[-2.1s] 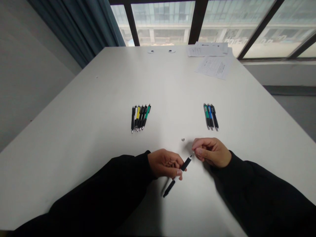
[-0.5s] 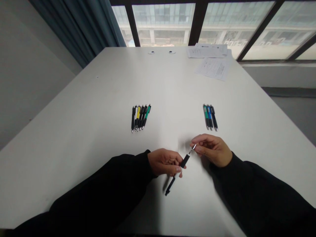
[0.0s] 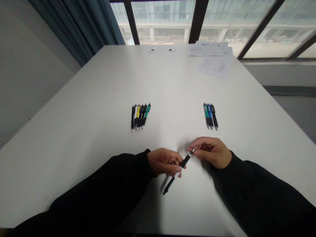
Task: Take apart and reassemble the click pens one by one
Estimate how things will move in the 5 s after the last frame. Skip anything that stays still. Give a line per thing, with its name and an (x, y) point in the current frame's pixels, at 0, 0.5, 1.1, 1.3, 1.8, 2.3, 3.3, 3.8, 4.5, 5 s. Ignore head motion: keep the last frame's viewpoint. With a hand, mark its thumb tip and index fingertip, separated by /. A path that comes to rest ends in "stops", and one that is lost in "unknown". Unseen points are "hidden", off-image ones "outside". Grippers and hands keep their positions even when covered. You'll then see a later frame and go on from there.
white click pen with black grip: (177, 173) (177, 173) (178, 173) (177, 173) (178, 173) (177, 173) (181, 153) (190, 149) (189, 151) (187, 145)
silver pen tip cone: (193, 151) (192, 156) (195, 159) (195, 159) (195, 159) hidden hidden hidden hidden hidden
left hand: (183, 171)/(185, 170) (183, 173)/(185, 171) (183, 175)/(185, 174) (183, 175)/(185, 174) (183, 174)/(184, 174) (183, 176)/(183, 174) (180, 155)/(177, 150) (187, 167)/(184, 158) (193, 170)/(186, 161) (192, 164)/(185, 157)
right hand: (194, 154)/(191, 148) (192, 160)/(190, 155) (194, 159)/(190, 159) (192, 159)/(199, 165) (191, 162)/(195, 165) (191, 162)/(200, 169) (187, 167)/(187, 156) (202, 130)/(195, 137) (189, 126)/(191, 145) (192, 124)/(185, 141)

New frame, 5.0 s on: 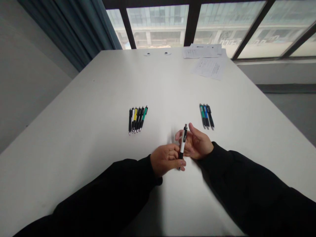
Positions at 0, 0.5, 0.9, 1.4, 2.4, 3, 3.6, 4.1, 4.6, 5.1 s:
white click pen with black grip: (183, 146) (161, 131) (164, 130) (195, 118) (199, 117) stops
green click pen with black grip: (144, 118) (144, 118) (144, 118) (144, 118) (144, 118) (144, 118) (151, 123) (172, 138) (172, 135) (172, 132)
left hand: (188, 165)/(182, 157) (176, 143)/(169, 141) (177, 146)/(174, 143) (173, 146)/(172, 149) (175, 150)/(173, 153) (144, 130)/(140, 125) (146, 132)/(149, 131) (160, 142)/(157, 139) (158, 137)/(155, 133) (156, 133)/(154, 131)
right hand: (187, 125)/(181, 142) (173, 151)/(177, 155) (175, 147)/(178, 150) (197, 130)/(201, 135) (199, 129)/(204, 135) (190, 134)/(198, 140) (185, 140)/(194, 145) (187, 138)/(187, 133) (191, 136)/(188, 133) (194, 133)/(193, 131)

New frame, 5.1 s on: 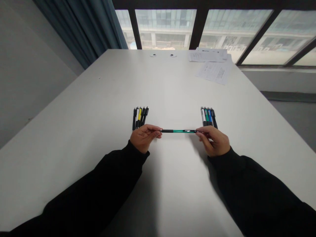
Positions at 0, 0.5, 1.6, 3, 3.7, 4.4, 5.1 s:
green click pen with black grip: (178, 131) (177, 133) (182, 147) (159, 142) (157, 140) (157, 138) (159, 137)
left hand: (161, 132)/(159, 130) (160, 130)/(158, 132) (174, 152)/(175, 160) (175, 140)/(171, 155) (171, 139)/(173, 152) (172, 139)/(174, 142) (174, 140)/(170, 142)
right hand: (199, 134)/(197, 132) (199, 134)/(197, 136) (198, 131)/(200, 143) unknown

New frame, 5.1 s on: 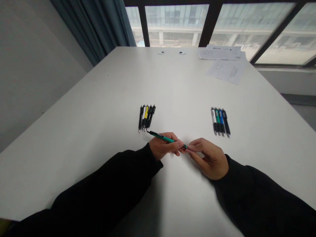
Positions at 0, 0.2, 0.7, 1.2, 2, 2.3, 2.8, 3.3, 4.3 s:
green click pen with black grip: (168, 140) (167, 142) (164, 139) (164, 138) (160, 136) stops
left hand: (184, 144)/(179, 145) (185, 149)/(177, 148) (182, 143)/(174, 144) (182, 142)/(176, 142) (179, 140)/(171, 139) stops
right hand: (190, 153)/(189, 153) (191, 154)/(190, 155) (192, 148)/(190, 147) (190, 150)/(188, 143) (195, 153)/(195, 154) (194, 151)/(194, 149) (193, 149)/(193, 148) stops

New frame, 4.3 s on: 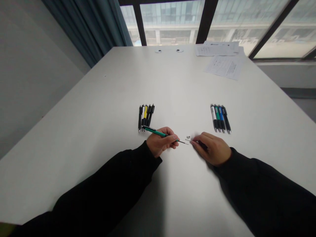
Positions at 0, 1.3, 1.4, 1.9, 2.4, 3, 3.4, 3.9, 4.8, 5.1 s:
green click pen with black grip: (160, 134) (163, 134) (163, 134) (160, 133) (159, 131) (159, 132) (160, 133) (175, 141) (188, 141) (188, 141)
thin ink refill: (182, 142) (185, 143) (186, 143) (189, 141) stops
left hand: (179, 137)/(173, 137) (181, 137)/(176, 138) (181, 137)/(176, 139) (177, 132)/(171, 135) (174, 130)/(169, 133) (174, 130)/(169, 134) (176, 131)/(170, 135) (189, 145)/(182, 142) (171, 139)/(173, 136) (171, 138)/(169, 136)
right hand: (193, 144)/(193, 143) (193, 148)/(191, 146) (193, 149)/(191, 146) (201, 147)/(202, 148) (200, 148)/(201, 147) (200, 146)/(199, 146) (200, 145)/(201, 144) (196, 151)/(193, 147) (205, 149)/(206, 148) (205, 148)/(205, 146)

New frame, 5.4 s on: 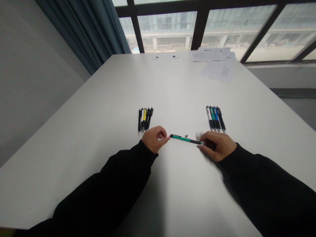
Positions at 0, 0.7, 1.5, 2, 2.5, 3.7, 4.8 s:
green click pen with black grip: (186, 139) (184, 141) (177, 160) (176, 162) (178, 166) (180, 161) (181, 161)
thin ink refill: (185, 138) (185, 138) (186, 138) (191, 133) (201, 140) hidden hidden
small metal spring: hidden hidden hidden (187, 138) (187, 138) (187, 138) (193, 143)
left hand: (170, 138)/(166, 137) (168, 133)/(165, 131) (177, 162)/(181, 154) (176, 163)/(180, 157) (181, 167)/(183, 162) (189, 163)/(185, 156) (188, 160)/(185, 155)
right hand: (201, 146)/(202, 143) (202, 144)/(200, 143) (194, 145)/(193, 139) (200, 139)/(199, 139) (211, 131)/(209, 133) (196, 144)/(196, 144) (193, 142)/(195, 144)

